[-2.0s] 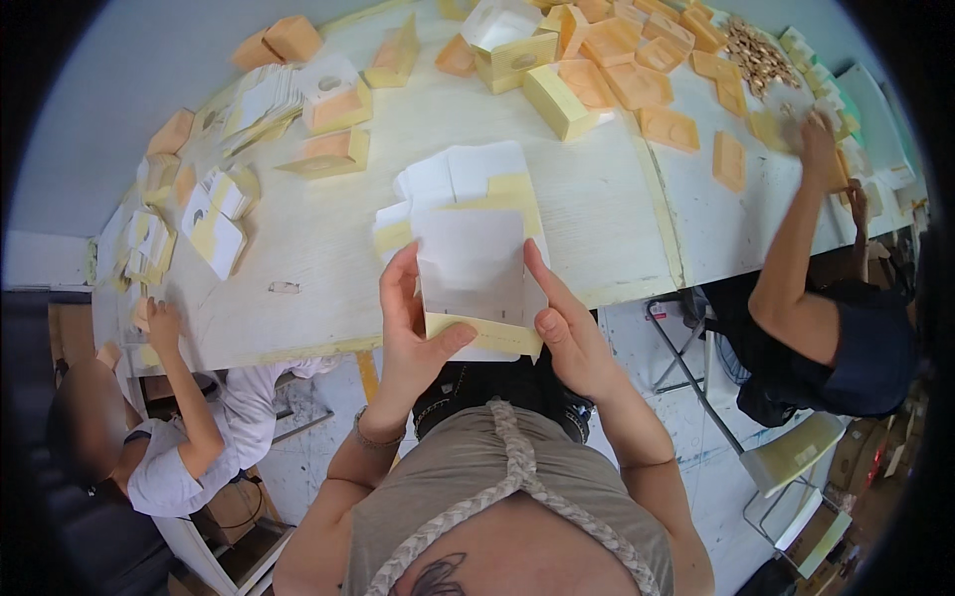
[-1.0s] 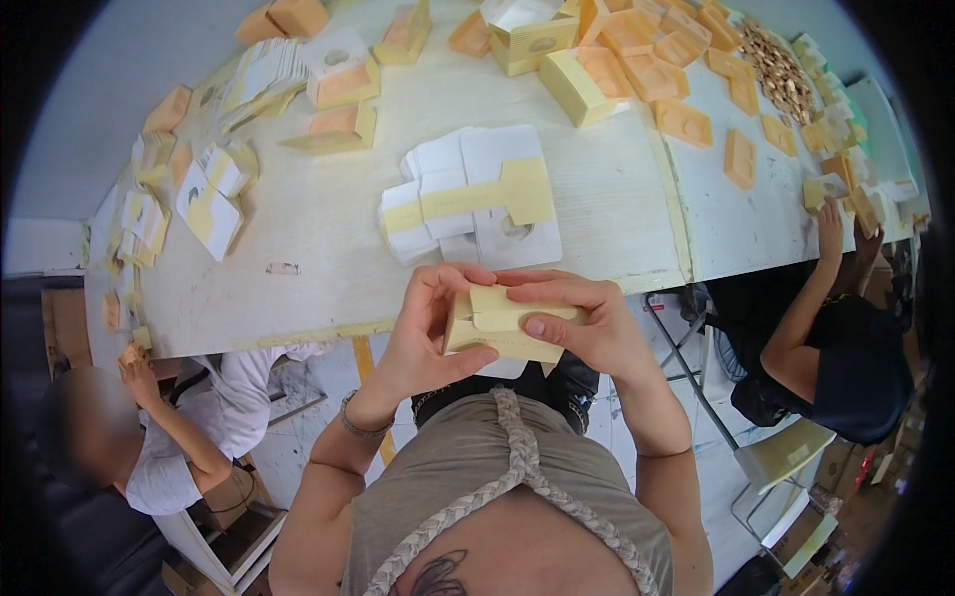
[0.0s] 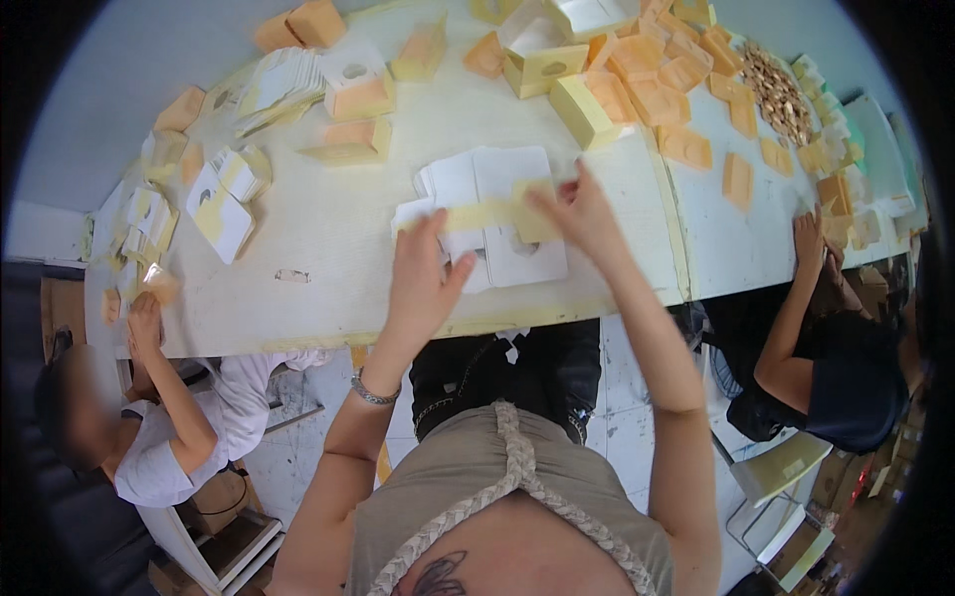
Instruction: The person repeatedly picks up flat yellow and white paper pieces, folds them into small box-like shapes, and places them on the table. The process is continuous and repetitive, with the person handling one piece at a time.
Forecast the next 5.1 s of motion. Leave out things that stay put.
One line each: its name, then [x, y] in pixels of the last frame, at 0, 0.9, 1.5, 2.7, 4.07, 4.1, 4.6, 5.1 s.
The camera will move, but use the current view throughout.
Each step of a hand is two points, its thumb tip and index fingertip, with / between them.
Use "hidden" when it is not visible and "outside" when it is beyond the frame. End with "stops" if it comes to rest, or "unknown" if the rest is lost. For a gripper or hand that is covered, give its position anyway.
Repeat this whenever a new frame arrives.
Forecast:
yellow and white paper box: [507, 213] [514, 225] [534, 296] [528, 353] [671, 21] [671, 21] [671, 21] hidden
yellow and white paper box: hidden hidden [522, 221] [522, 221] [516, 230] [510, 240] [509, 282] [522, 304]
left hand: [466, 259]/[440, 216] [455, 238]/[431, 206] [525, 380]/[506, 258] [505, 388]/[485, 327] [460, 272]/[437, 228] [461, 273]/[444, 230] [492, 325]/[446, 237] [510, 340]/[496, 299]
right hand: [535, 195]/[571, 168] [543, 198]/[546, 201] [544, 275]/[549, 229] [546, 340]/[526, 315] [549, 221]/[538, 210] [549, 230]/[534, 219] [554, 297]/[567, 231] [536, 321]/[545, 280]

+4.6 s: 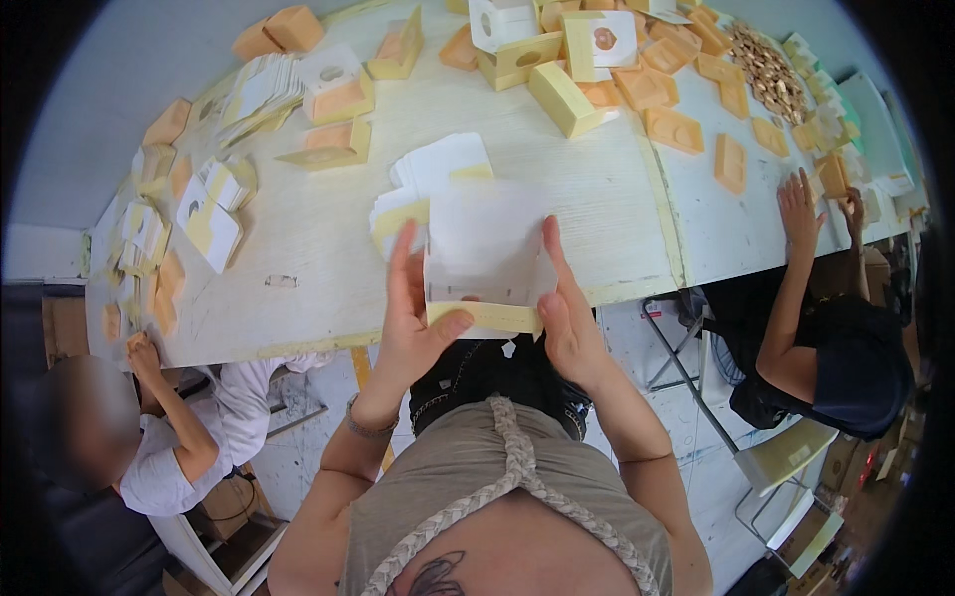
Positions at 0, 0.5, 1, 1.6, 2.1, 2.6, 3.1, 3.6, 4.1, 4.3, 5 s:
yellow and white paper box: [486, 276] [501, 298] [490, 316] [491, 324] [476, 314] [582, 76] hidden hidden hidden hidden hidden
yellow and white paper box: [445, 176] [445, 176] [445, 176] [445, 176] [445, 176] [445, 176] [463, 196] [477, 267] [503, 326] [503, 336] [501, 345]
left hand: [475, 319]/[428, 232] [496, 334]/[482, 293] [475, 364]/[453, 278] [488, 345]/[483, 288] [443, 298]/[462, 277] [385, 261]/[383, 222] [408, 242]/[363, 208] [470, 310]/[402, 220] [487, 344]/[488, 316] [493, 355]/[485, 312] [482, 368]/[477, 312]
right hand: [539, 289]/[552, 221] [523, 315]/[531, 272] [526, 311]/[507, 279] [528, 320]/[500, 289] [502, 362]/[504, 279] [614, 117]/[602, 101] [501, 184]/[509, 171] [525, 263]/[524, 204] [534, 316]/[540, 277] [528, 344]/[522, 310] [534, 344]/[510, 320]

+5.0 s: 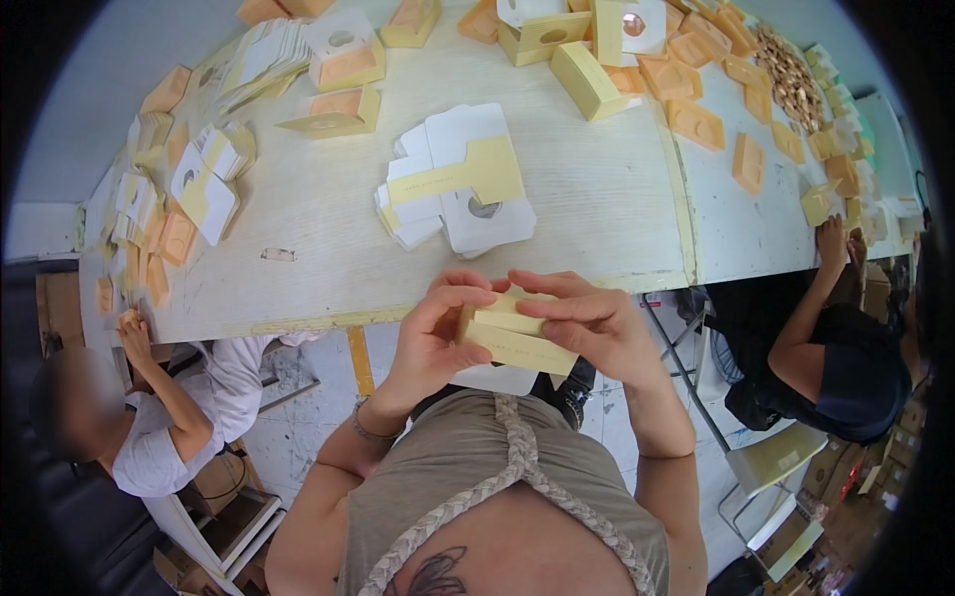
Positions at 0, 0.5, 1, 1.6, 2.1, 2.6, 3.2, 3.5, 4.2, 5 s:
yellow and white paper box: [515, 335] [503, 316] hidden hidden hidden hidden hidden hidden hidden hidden
yellow and white paper box: [469, 176] [469, 176] [473, 183] [498, 220] [522, 265] [500, 297] [499, 329] [506, 341] [483, 279] hidden
yellow and white paper box: hidden hidden hidden [448, 181] [448, 181] [448, 181] [448, 181] [448, 181] [448, 181] [508, 213]
left hand: [494, 359]/[491, 298] [471, 318]/[468, 303] [420, 230]/[394, 196] [471, 269]/[460, 203] [516, 353]/[492, 242] [502, 328]/[479, 282] [491, 353]/[473, 307] [489, 374]/[463, 296] [433, 269]/[417, 236] [478, 262]/[458, 191]
right hand: [547, 336]/[524, 310] [514, 357]/[527, 307] [489, 162]/[524, 143] [513, 202]/[527, 164] [540, 246]/[537, 215] [525, 315]/[514, 301] [521, 328]/[507, 308] [524, 327]/[510, 302] [504, 299]/[501, 243] [514, 183]/[532, 152]

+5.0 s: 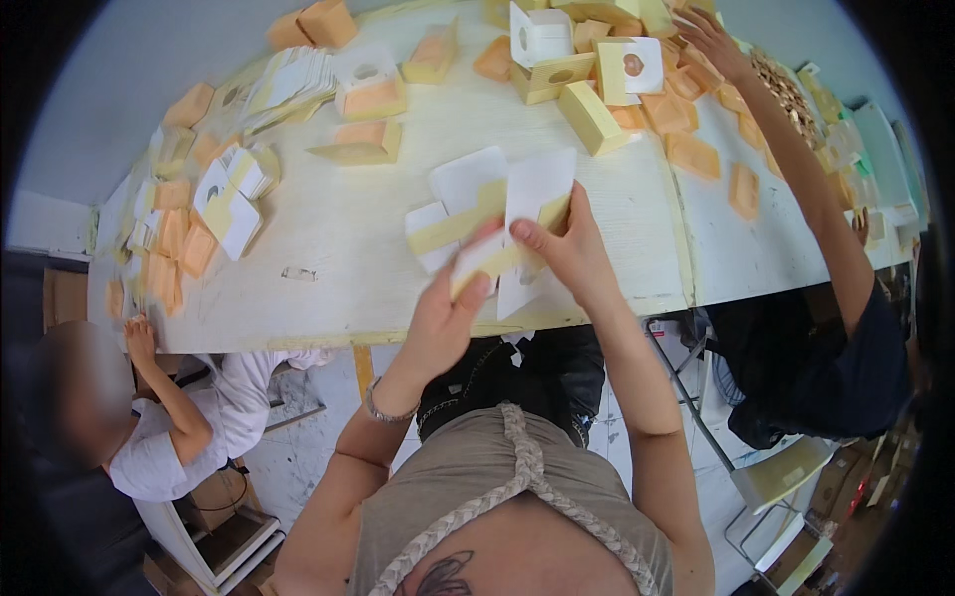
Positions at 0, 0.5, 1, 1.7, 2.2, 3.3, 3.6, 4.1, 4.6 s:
yellow and white paper box: [519, 238] [524, 281] [523, 311] [514, 337] [498, 328] [709, 88] [709, 88] [709, 88] hidden
yellow and white paper box: [460, 206] [460, 206] [460, 206] [460, 206] [460, 206] [520, 252] [516, 274] [523, 326] [520, 337]
left hand: [491, 284]/[472, 220] [486, 313]/[458, 248] [497, 331]/[489, 301] [492, 367]/[489, 290] [477, 332]/[472, 296] [511, 314]/[497, 228] [514, 305]/[465, 220] [498, 336]/[505, 323] [506, 351]/[501, 319]
right hand: [523, 213]/[539, 185] [528, 325]/[564, 250] [525, 320]/[547, 261] [531, 332]/[518, 304] [511, 362]/[522, 303] [517, 236]/[541, 188] [565, 288]/[563, 229] [540, 360]/[536, 332] [532, 311]/[524, 302]

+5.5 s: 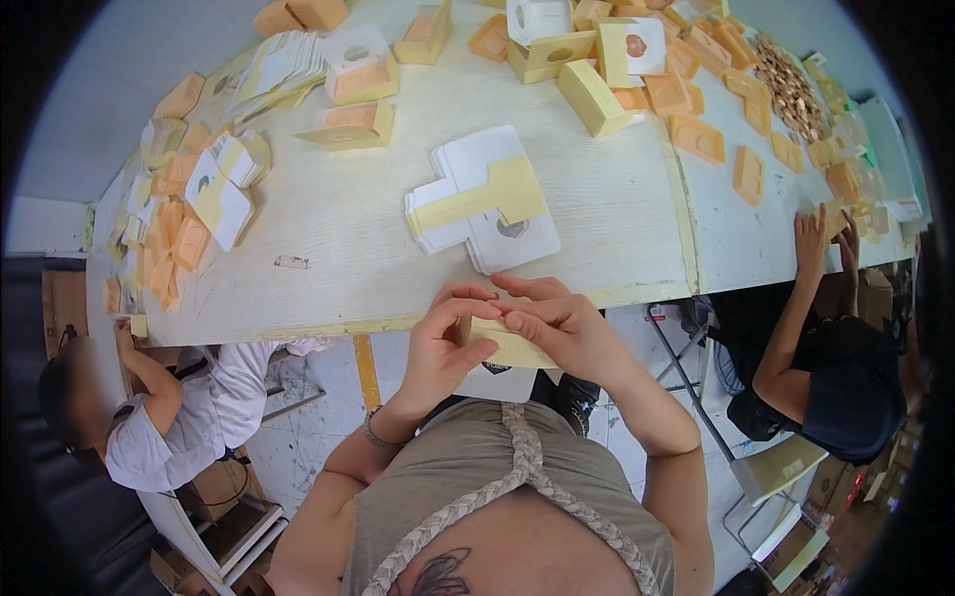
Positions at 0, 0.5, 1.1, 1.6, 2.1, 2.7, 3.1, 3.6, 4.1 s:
yellow and white paper box: [507, 343] [499, 336] outside outside outside hidden hidden hidden hidden
yellow and white paper box: [489, 197] [489, 197] [487, 200] [523, 199] [507, 267] [517, 335] [521, 344] [517, 358] [504, 335]
left hand: [498, 345]/[494, 317] [478, 335]/[483, 331] [450, 248]/[415, 206] [453, 238]/[437, 193] [494, 298]/[455, 216] [496, 328]/[497, 307] [490, 357]/[472, 313] [496, 358]/[499, 328] [476, 327]/[473, 317]
right hand: [511, 328]/[494, 304] [516, 377]/[518, 333] [505, 186]/[536, 156] [553, 191]/[548, 176] [556, 294]/[562, 223] [543, 321]/[549, 299] [537, 330]/[521, 307] [540, 352]/[527, 332] [520, 372]/[531, 325]

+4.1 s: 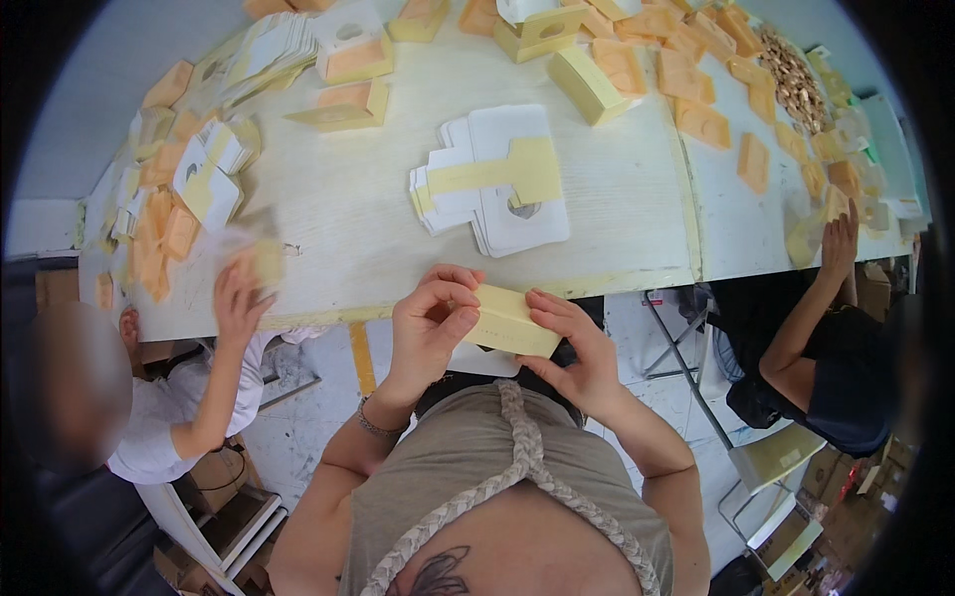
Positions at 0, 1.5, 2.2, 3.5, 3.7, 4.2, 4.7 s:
yellow and white paper box: [510, 323] outside hidden hidden hidden hidden hidden
yellow and white paper box: [503, 176] [521, 251] [524, 317] [632, 12] [647, 36] stops
yellow and white paper box: hidden [503, 176] [503, 176] [503, 176] [500, 179] [554, 216] [517, 275]
left hand: [477, 312]/[474, 302] [500, 272]/[464, 188] [499, 315]/[496, 290] [448, 223]/[408, 182] [455, 224]/[416, 183] [515, 276]/[512, 193] [488, 302]/[481, 268]
right hand: [523, 359]/[534, 310] [574, 273]/[579, 203] [540, 309]/[545, 275] [544, 130]/[571, 111] [525, 162]/[549, 138] [563, 197]/[579, 152] [527, 306]/[534, 255]

